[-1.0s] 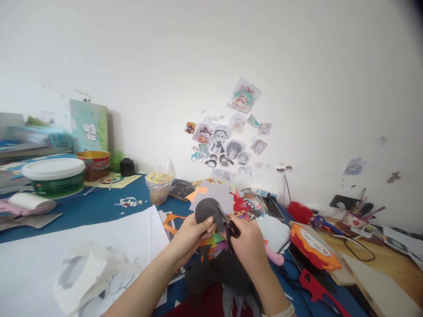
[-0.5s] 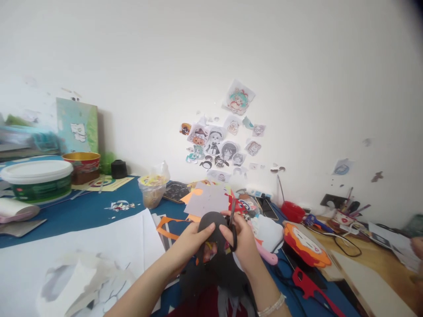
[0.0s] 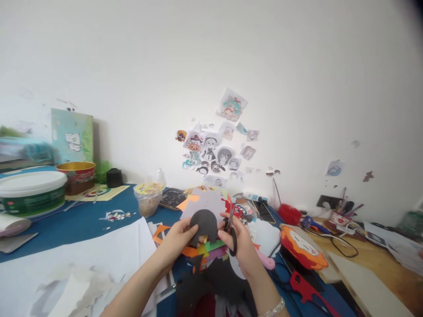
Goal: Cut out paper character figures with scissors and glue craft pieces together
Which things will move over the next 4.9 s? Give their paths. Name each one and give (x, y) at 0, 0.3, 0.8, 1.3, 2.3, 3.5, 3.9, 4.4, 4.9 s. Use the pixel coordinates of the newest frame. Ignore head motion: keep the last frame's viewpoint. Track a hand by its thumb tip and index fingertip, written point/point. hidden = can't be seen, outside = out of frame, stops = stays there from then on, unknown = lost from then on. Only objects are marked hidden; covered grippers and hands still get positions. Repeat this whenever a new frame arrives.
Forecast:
black-handled scissors: (231, 232) (237, 232) (250, 216) (283, 249) (288, 312) outside stops
small round dark paper cutout: (204, 225) (187, 203) (201, 218) (197, 218) stops
grey paper hair cutout: (228, 309) (228, 309) (228, 309) (228, 309) hidden (231, 306) outside (225, 291) (226, 283)
large black paper sheet: (215, 282) (215, 282) (215, 282) (217, 291) (223, 308) (199, 277) (204, 278) (208, 273) (198, 280)
left hand: (203, 223)/(207, 225) (184, 212)/(191, 203) (198, 226)/(206, 219) unknown
right hand: (219, 231)/(222, 216) (220, 231)/(226, 211) (240, 220)/(248, 204) (274, 252)/(274, 237) (290, 298)/(292, 277) (248, 315)/(246, 313) (280, 300)/(274, 284) (240, 277)/(241, 277) (242, 265)/(242, 272)

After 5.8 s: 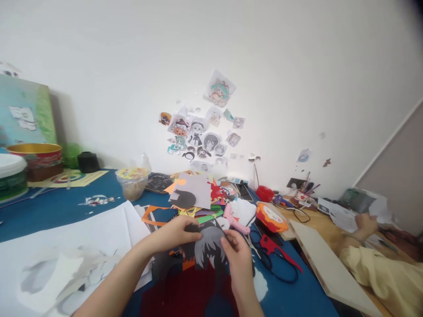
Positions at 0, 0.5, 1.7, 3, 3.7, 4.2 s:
grey paper hair cutout: (210, 245) (196, 266) hidden (190, 214) (187, 213) (185, 212)
large black paper sheet: (188, 248) (182, 270) hidden (190, 261) stops
pink hot glue gun: (233, 220) (233, 220) (255, 203) (220, 220) stops
left hand: (202, 234)/(198, 238) (186, 253)/(193, 250) (202, 277)/(205, 282) (193, 210)/(189, 215) (191, 208)/(187, 214) (189, 208)/(186, 212)
right hand: (223, 237)/(224, 232) (233, 242)/(230, 236) (257, 202)/(248, 202) (220, 224)/(221, 226) (219, 223)/(221, 227) (221, 220)/(221, 228)

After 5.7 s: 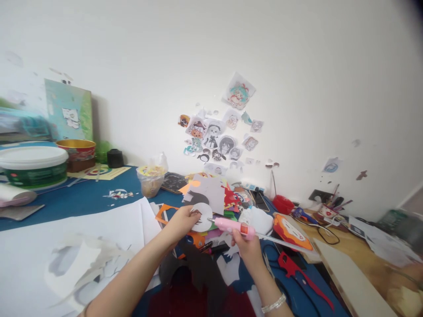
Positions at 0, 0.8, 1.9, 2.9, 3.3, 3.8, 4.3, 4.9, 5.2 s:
grey paper hair cutout: hidden (203, 225) (200, 216) (206, 223) (210, 239) (214, 237) (232, 224) (219, 248) (219, 246)
large black paper sheet: (200, 269) (200, 269) (200, 269) (200, 269) (200, 269) (200, 269) (205, 272) (206, 247) (206, 246)
pink hot glue gun: (234, 227) (234, 227) (233, 229) (241, 226) (255, 226) stops
right hand: (232, 228)/(233, 236) (234, 228)/(237, 235) (232, 230)/(238, 237) (242, 229)/(236, 217) (230, 236)/(225, 238) (233, 233)/(230, 236) (246, 224)/(239, 223) (233, 242)/(233, 245) (233, 238)/(233, 240)

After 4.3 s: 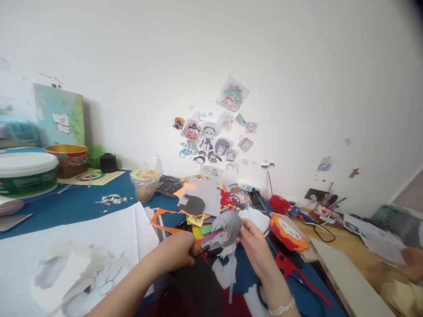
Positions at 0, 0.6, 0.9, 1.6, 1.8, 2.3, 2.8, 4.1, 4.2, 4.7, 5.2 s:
black-handled scissors: (262, 291) (262, 291) (262, 291) (262, 291) (262, 291) (262, 291) (262, 291) (262, 291) (268, 278) (260, 271) (247, 259)
grey paper hair cutout: (227, 226) (215, 251) (215, 250) (215, 250) (216, 250) (217, 251) (217, 252) (204, 209) (201, 214) (193, 212) (187, 198)
large black paper sheet: (198, 277) (199, 251) (199, 250) (198, 253) (198, 254) (205, 254) (206, 256) (207, 216) (204, 218) (201, 213) (194, 194)
left hand: (192, 261)/(193, 259) (206, 235)/(205, 237) (204, 234)/(204, 238) (206, 241)/(205, 237) (206, 241)/(205, 237) (207, 242)/(205, 239) (211, 245)/(201, 244) (202, 211)/(193, 211) (200, 214)/(196, 208) (195, 215)/(195, 204) (191, 199)/(183, 186)
right hand: (241, 226)/(235, 225) (229, 244)/(229, 248) (229, 241)/(229, 243) (228, 239)/(228, 240) (228, 238)/(227, 240) (222, 241)/(222, 231) (219, 243)/(218, 234) (269, 252)/(265, 251) (270, 276)/(266, 267) unknown

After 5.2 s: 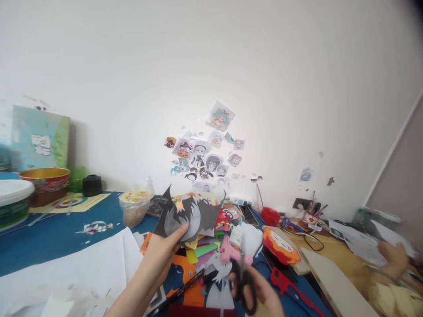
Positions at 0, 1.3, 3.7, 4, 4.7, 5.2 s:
black-handled scissors: (243, 277) (234, 229) (208, 251) (206, 252) (207, 252) (200, 254)
grey paper hair cutout: (182, 220) (205, 231) (189, 223) (189, 223) (189, 221) (183, 221)
large black paper sheet: (192, 217) (208, 220) (182, 214) (182, 215) (183, 215) (178, 214)
left hand: (187, 221)/(178, 208) (205, 240)/(203, 239) (191, 231)/(188, 228) (192, 232)/(189, 228) (192, 229)/(183, 222) (185, 226)/(180, 222)
right hand: (234, 290)/(231, 266) (223, 230)/(226, 213) (207, 259)/(194, 236) (203, 264)/(194, 239) (197, 256)/(197, 243) (193, 260)/(189, 243)

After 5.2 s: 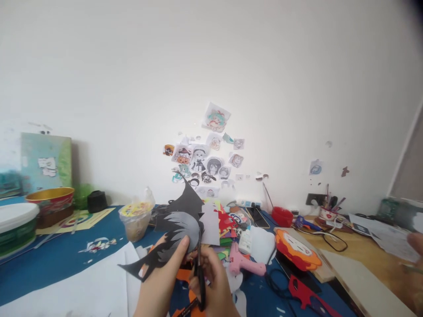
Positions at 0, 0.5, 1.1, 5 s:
black-handled scissors: (200, 269) (202, 268) (204, 268) (193, 279)
large black paper sheet: (174, 225) (178, 227) (181, 230) hidden
left hand: (182, 238)/(178, 233) (182, 246)/(181, 237) (188, 244)/(191, 245) unknown
right hand: (190, 279)/(189, 257) (194, 279)/(192, 253) (198, 275)/(194, 252) (182, 295)/(185, 275)

